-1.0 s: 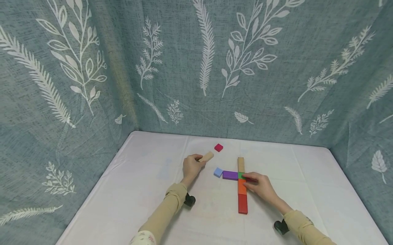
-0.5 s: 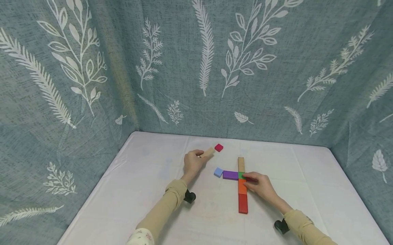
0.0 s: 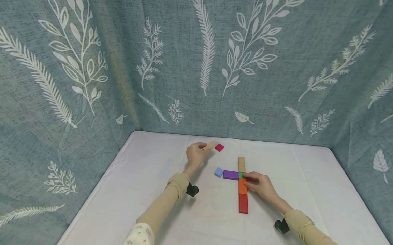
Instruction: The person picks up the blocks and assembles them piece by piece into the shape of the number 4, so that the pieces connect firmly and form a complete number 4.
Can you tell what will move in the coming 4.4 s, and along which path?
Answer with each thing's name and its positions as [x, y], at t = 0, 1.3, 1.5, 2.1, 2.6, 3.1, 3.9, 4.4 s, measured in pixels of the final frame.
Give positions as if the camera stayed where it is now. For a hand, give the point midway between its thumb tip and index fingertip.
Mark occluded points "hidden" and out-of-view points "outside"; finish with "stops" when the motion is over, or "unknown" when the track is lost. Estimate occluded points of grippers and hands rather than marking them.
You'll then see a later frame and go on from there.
long natural wood block: [209, 146] [225, 157] [225, 160] [225, 161] stops
left hand: [201, 146] [216, 156] [216, 159] [215, 161] [215, 162] [215, 163] [210, 148] [210, 138]

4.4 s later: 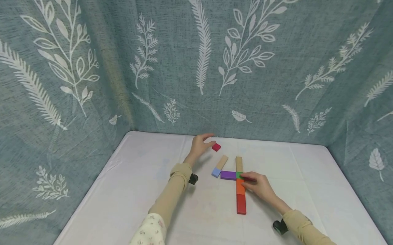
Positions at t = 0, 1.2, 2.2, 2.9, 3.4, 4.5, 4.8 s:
small red square block: [216, 147] [217, 148] [215, 149] [219, 141] [224, 136] [227, 152] [228, 153]
left hand: [207, 138] [210, 145] [207, 146] [210, 139] [215, 134] [218, 149] [219, 150]

